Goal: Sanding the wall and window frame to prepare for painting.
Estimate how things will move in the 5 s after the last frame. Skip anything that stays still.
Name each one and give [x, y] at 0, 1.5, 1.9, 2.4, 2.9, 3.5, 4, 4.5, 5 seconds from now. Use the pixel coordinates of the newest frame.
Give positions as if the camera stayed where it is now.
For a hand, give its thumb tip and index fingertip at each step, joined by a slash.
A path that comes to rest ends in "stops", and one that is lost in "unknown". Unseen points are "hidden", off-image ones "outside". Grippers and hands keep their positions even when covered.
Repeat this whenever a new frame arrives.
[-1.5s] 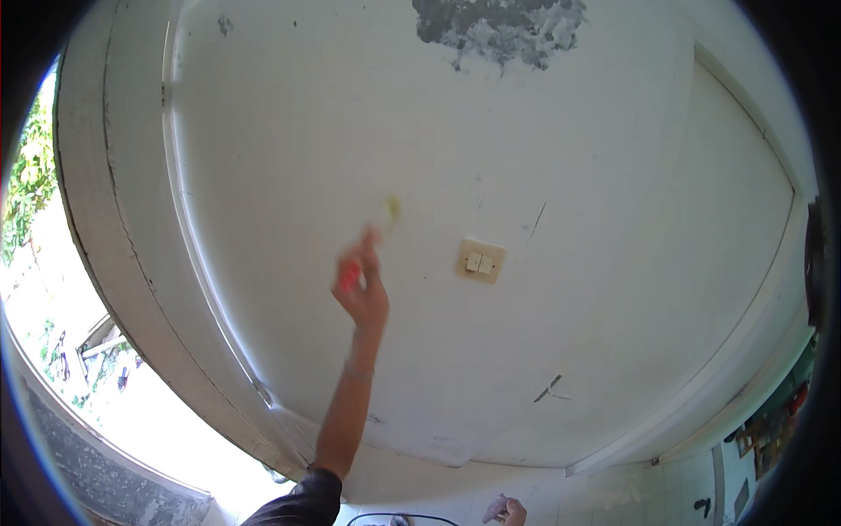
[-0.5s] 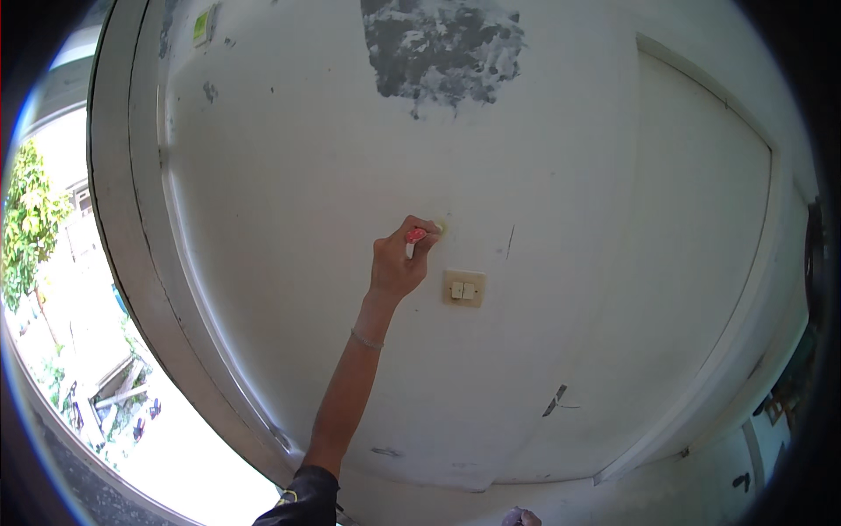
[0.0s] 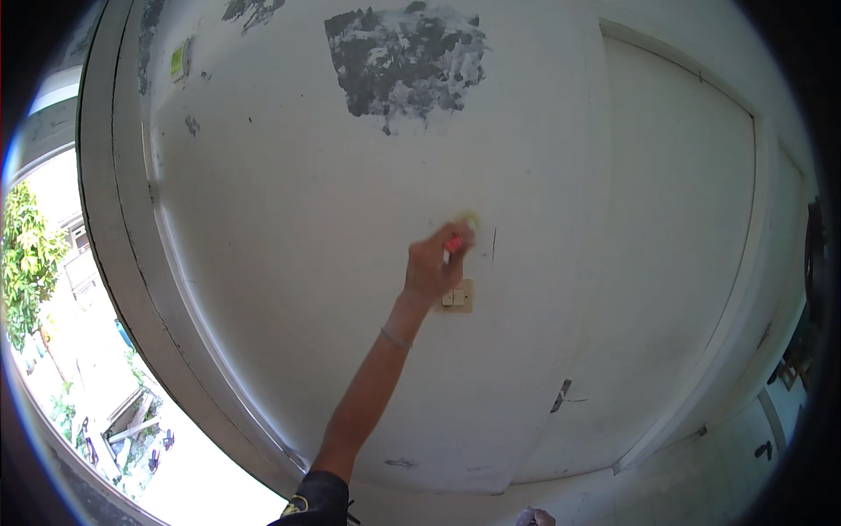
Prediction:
paintbrush with red-tipped handle: [461, 233] [415, 124] [532, 344] [498, 196] [514, 289] [535, 328] [481, 59] [505, 313] [488, 294]
left hand: [453, 225]/[453, 219] [428, 134]/[429, 126] [524, 355]/[533, 355] [501, 216]/[506, 203] [510, 307]/[521, 295] [529, 339]/[537, 329] [490, 68]/[495, 66] [503, 322]/[508, 315] [502, 306]/[509, 299]
right hand: [536, 509]/[529, 519] [547, 515]/[539, 525] [546, 514]/[536, 517] [550, 518]/[540, 517] [551, 518]/[541, 519] [550, 502]/[539, 502] [550, 496]/[541, 502] [547, 499]/[536, 502] [543, 496]/[531, 498]

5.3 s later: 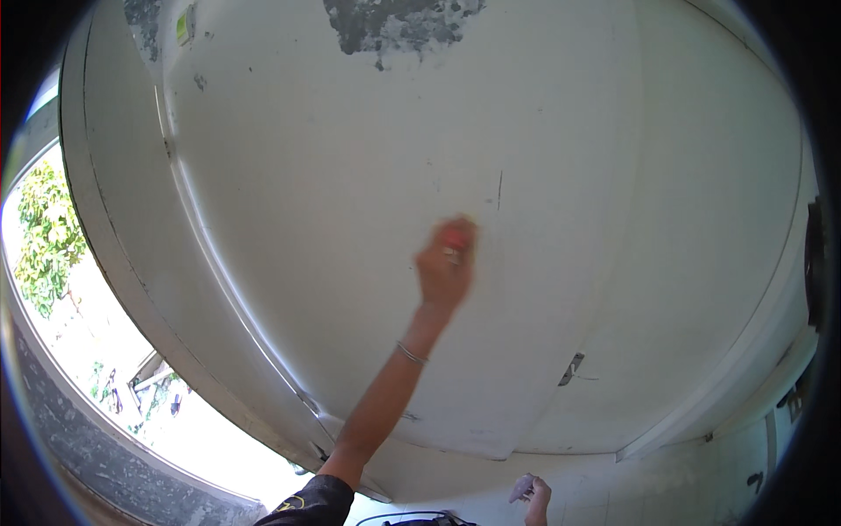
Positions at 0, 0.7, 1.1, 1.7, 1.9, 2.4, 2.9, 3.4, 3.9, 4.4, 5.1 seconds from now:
paintbrush with red-tipped handle: [459, 234] [390, 208] [448, 190] [437, 221] [408, 221] [469, 352] [453, 339] [398, 499] [403, 491] [392, 498] [397, 505]
folded gray sandpaper: [522, 488] [527, 505] [525, 491] [525, 493] [525, 505] [521, 495] [516, 486] [510, 348] [434, 278] [471, 275] [474, 274]
left hand: [467, 236]/[468, 236] [402, 187]/[400, 190] [454, 175]/[448, 179] [443, 210]/[435, 217] [419, 218]/[415, 221] [468, 358]/[475, 351] [465, 361]/[467, 356] [396, 483]/[399, 487] [399, 483]/[401, 485] [392, 491]/[393, 493] [397, 499]/[398, 502]
right hand: [529, 476]/[526, 487] [541, 492]/[531, 492] [544, 483]/[533, 482] [541, 485]/[529, 483] [543, 496]/[533, 495] [536, 485]/[526, 484] [531, 476]/[520, 475] [513, 360]/[510, 355] [427, 291]/[422, 292] [453, 286]/[447, 288] [458, 289]/[452, 288]

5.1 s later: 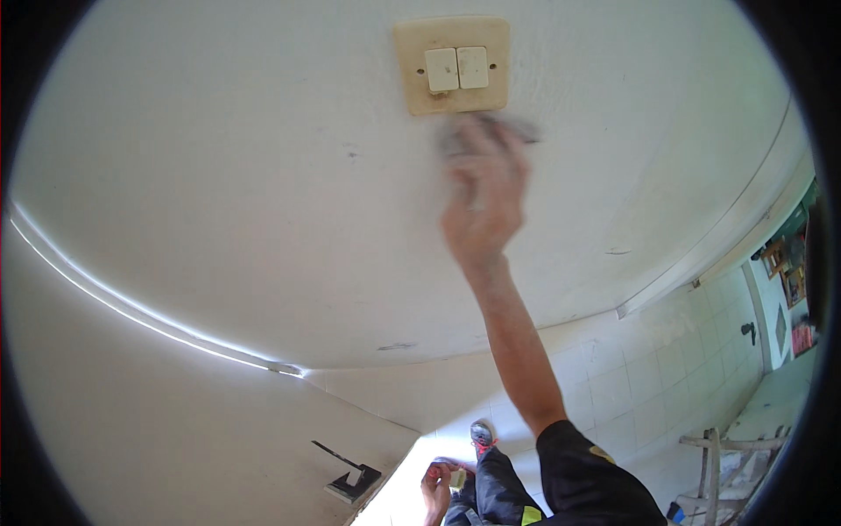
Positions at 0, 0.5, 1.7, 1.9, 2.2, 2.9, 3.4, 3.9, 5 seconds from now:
paintbrush with red-tipped handle: [451, 475] [445, 483] [450, 484] [454, 478] [461, 474] [446, 482] [441, 477] [430, 470] [421, 465]
folded gray sandpaper: [486, 133] [515, 125] [526, 105] [535, 95] [552, 116] [374, 124] [367, 93] [358, 112] [339, 37]
left hand: [446, 467]/[450, 470] [441, 475]/[446, 478] [447, 475]/[451, 477] [451, 470]/[456, 473] [457, 466]/[462, 468] [439, 478]/[445, 474] [436, 472]/[442, 474] [421, 460]/[427, 464] [421, 456]/[425, 460]
right hand: [458, 169]/[448, 172] [478, 164]/[477, 159] [510, 153]/[509, 144] [516, 148]/[509, 132] [521, 163]/[517, 143] [360, 172]/[355, 165] [329, 121]/[328, 114] [332, 125]/[326, 122] [313, 91]/[309, 88]

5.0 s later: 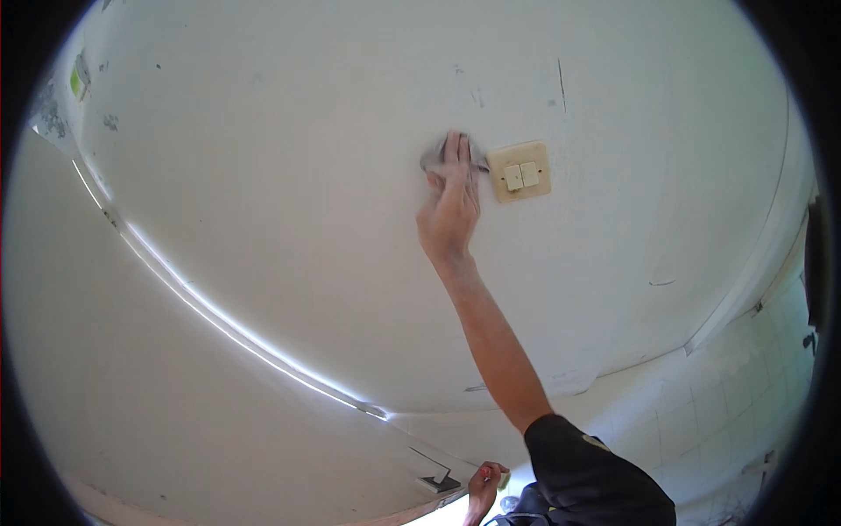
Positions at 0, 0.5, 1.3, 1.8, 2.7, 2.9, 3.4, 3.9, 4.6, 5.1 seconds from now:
paintbrush with red-tipped handle: [497, 476] [488, 477] [488, 475] [411, 329] [483, 233] [496, 235] [480, 282] [632, 229] [622, 221] [590, 273]
folded gray sandpaper: [453, 155] [451, 165] [460, 128] [565, 393] [657, 448] [657, 433] [642, 439] [653, 435] [648, 440] [638, 447]
left hand: [498, 468]/[501, 471] [490, 468]/[494, 472] [487, 463]/[494, 466] [428, 349]/[399, 317] [500, 254]/[500, 244] [515, 239]/[514, 230] [497, 279]/[495, 285] [636, 245]/[634, 244] [617, 219]/[625, 209] [599, 296]/[603, 297]
right hand: [441, 188]/[441, 188] [438, 171]/[438, 165] [435, 168]/[434, 139] [564, 395]/[561, 393] [653, 437]/[656, 439] [652, 425]/[656, 427] [638, 442]/[641, 440] [640, 426]/[645, 425] [643, 436]/[644, 440] [635, 438]/[637, 441]

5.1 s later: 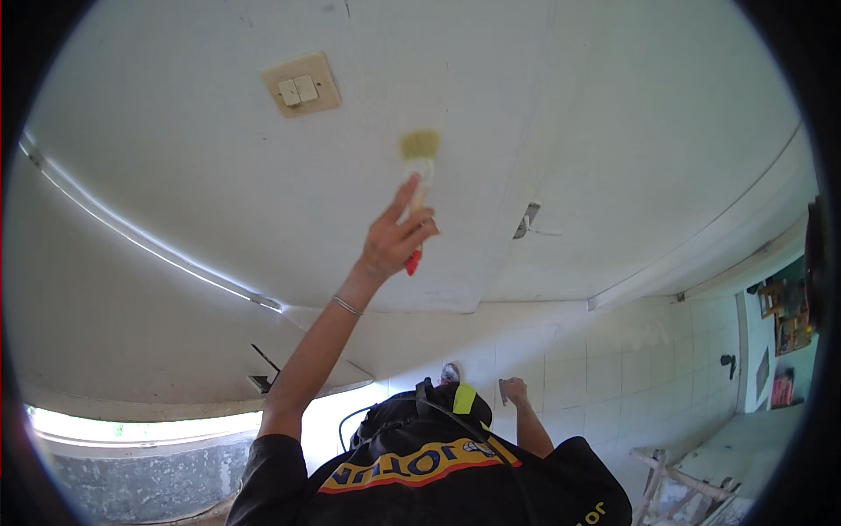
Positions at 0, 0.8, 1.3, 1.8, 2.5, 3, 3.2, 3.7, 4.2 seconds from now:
paintbrush with red-tipped handle: [417, 197] [472, 278] [446, 323] [371, 339] [376, 338] [399, 342] [408, 336] [466, 316] [536, 217]
folded gray sandpaper: [505, 391] [500, 371] [472, 322] [426, 313] [407, 345] [423, 320] [419, 303] [421, 280] [356, 324]
left hand: [424, 225]/[425, 228] [469, 303]/[477, 300] [448, 334]/[452, 332] [366, 343]/[369, 347] [352, 335]/[355, 333] [411, 327]/[410, 313] [420, 309]/[420, 305] [439, 297]/[419, 282] [368, 318]/[357, 316]
right hand: [502, 380]/[505, 383] [503, 361]/[500, 362] [474, 314]/[466, 306] [439, 307]/[425, 297] [426, 318]/[424, 323] [431, 317]/[425, 313] [431, 315]/[434, 301] [459, 320]/[465, 314] [530, 218]/[532, 211]

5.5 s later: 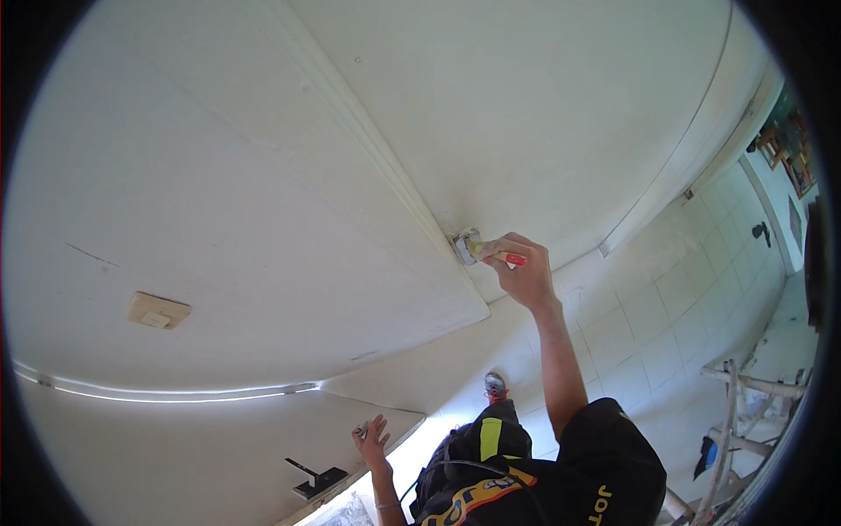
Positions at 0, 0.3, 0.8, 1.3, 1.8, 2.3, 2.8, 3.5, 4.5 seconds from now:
paintbrush with red-tipped handle: [491, 252] [480, 250] [494, 240] [522, 231] [516, 246] [490, 256] [495, 239] [549, 259] [536, 243]
folded gray sandpaper: [361, 431] [368, 430] [370, 437] [370, 440] [375, 434] [375, 438] [377, 441] [375, 444] [382, 435]
left hand: [369, 421]/[366, 422] [376, 420]/[374, 420] [377, 427]/[375, 426] [377, 431]/[377, 430] [383, 427]/[384, 427] [383, 430]/[386, 429] [382, 434]/[386, 432] [381, 435]/[385, 435] [391, 427]/[394, 426]
right hand: [499, 251]/[492, 248] [492, 254]/[479, 255] [499, 250]/[491, 249] [528, 239]/[525, 242] [520, 251]/[522, 256] [496, 263]/[495, 268] [502, 246]/[503, 249] [543, 251]/[543, 258] [529, 239]/[532, 244]

